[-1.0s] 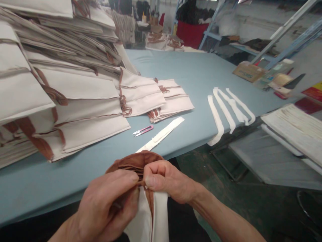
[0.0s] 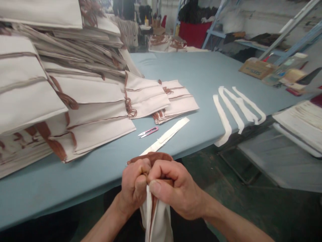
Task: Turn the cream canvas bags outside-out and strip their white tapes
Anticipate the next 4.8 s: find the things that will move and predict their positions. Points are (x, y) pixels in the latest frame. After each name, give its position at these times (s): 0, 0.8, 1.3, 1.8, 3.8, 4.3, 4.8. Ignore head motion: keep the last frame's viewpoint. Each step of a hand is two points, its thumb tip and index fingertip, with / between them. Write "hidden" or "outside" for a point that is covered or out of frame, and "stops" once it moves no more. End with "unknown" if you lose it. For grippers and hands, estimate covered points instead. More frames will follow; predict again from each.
cream canvas bag with brown trim: (153, 208) (162, 212) (167, 197) (166, 207) hidden hidden hidden
left hand: (147, 170)/(146, 185) (169, 191)/(141, 211) (158, 168)/(149, 193) (160, 188)/(141, 207) unknown
right hand: (146, 191)/(158, 193) (156, 206)/(176, 205) (161, 181)/(168, 185) (152, 193)/(166, 185) (148, 170)/(154, 179) (144, 170)/(151, 181) (167, 135)/(170, 142)

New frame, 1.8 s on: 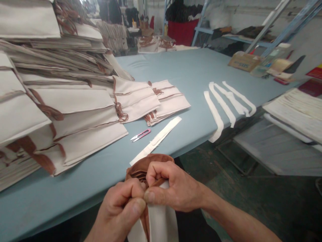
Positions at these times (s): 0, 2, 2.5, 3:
right hand: (137, 202)/(154, 190) (140, 175)/(148, 183) (135, 176)/(145, 185) (158, 138)/(161, 144)

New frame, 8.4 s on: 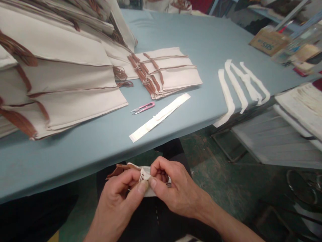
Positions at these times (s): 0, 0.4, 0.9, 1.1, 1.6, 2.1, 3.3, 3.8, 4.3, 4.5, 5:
cream canvas bag with brown trim: (142, 182) (143, 180) (139, 177) (140, 185) (135, 190) (139, 192) hidden hidden (136, 163) (143, 161) (143, 161)
white tape strip: (166, 112) (166, 112) (166, 112) (166, 112) (166, 112) (166, 112) (166, 112) (166, 112) (157, 115) stops
white tape strip: (153, 123) (153, 123) (153, 123) (153, 123) (153, 123) (153, 123) (153, 123) (153, 123) (146, 125) (144, 125) (145, 128)
left hand: (147, 177)/(149, 191) (143, 175)/(150, 186) (144, 176)/(154, 178) (138, 174)/(147, 179) (131, 181)/(139, 192) (143, 199)/(138, 218) unknown
right hand: (149, 179)/(154, 182) (149, 173)/(154, 181) (144, 168)/(150, 180) (138, 168)/(144, 183) (143, 188)/(146, 195) (139, 201)/(147, 204) (160, 137)/(158, 137) (159, 120)/(154, 115) (151, 115)/(151, 118) (150, 115)/(149, 118) (155, 110)/(153, 114)

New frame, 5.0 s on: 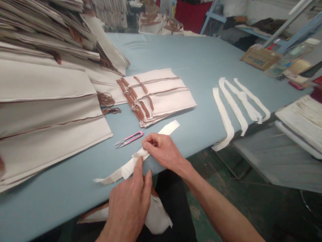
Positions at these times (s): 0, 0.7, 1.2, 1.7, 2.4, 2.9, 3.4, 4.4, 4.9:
white tape strip: (142, 153) (135, 162) (136, 158) (140, 157) (144, 154) (134, 166) (133, 166) (138, 164) (133, 166)
white tape strip: (132, 166) (128, 170) (130, 161) (131, 164) (132, 163) (120, 173) (114, 173) (120, 168) (118, 168)
left hand: (143, 176)/(139, 161) (146, 175)/(141, 159) (145, 174)/(141, 156) (147, 173)/(142, 159) (147, 172)/(141, 158) (131, 189)/(127, 169) (137, 193)/(138, 191) (141, 184)/(139, 164) (140, 187)/(138, 164)
right hand: (144, 144)/(142, 148) (138, 153)/(142, 156) (139, 145)/(140, 149) (146, 138)/(144, 142) (149, 146)/(151, 138) (136, 155)/(139, 158) (135, 154)/(135, 155) (141, 156)/(144, 160) (173, 143)/(175, 153)

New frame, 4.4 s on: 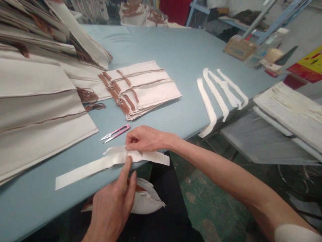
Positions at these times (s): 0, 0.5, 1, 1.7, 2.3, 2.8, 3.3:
white tape strip: (122, 154) (119, 157) (118, 157) (122, 158) (131, 152) (133, 153) (134, 149)
white tape strip: (108, 163) (106, 163) (105, 162) (109, 163) (112, 158) (110, 158) (115, 156)
right hand: (128, 148)/(131, 152) (156, 131)/(160, 141) (136, 161)/(141, 157) (142, 146)/(142, 150) (128, 151)/(142, 148) (160, 140)/(159, 139) (166, 139)/(167, 139)

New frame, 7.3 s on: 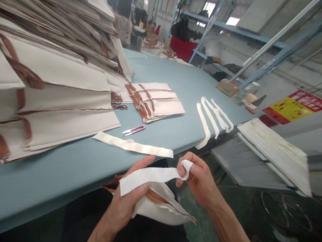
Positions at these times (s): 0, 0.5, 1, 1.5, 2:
cream canvas bag with brown trim: (153, 204) (145, 206) (136, 211) (128, 215) (122, 230)
white tape strip: (156, 175) (148, 174) (137, 193) (148, 195) (158, 186)
left hand: (148, 179)/(148, 160) (134, 177)/(130, 183) unknown
right hand: (184, 162)/(183, 172) (175, 164)/(172, 168) (170, 220)/(172, 214) (178, 208)/(179, 210) (199, 181)/(198, 185)

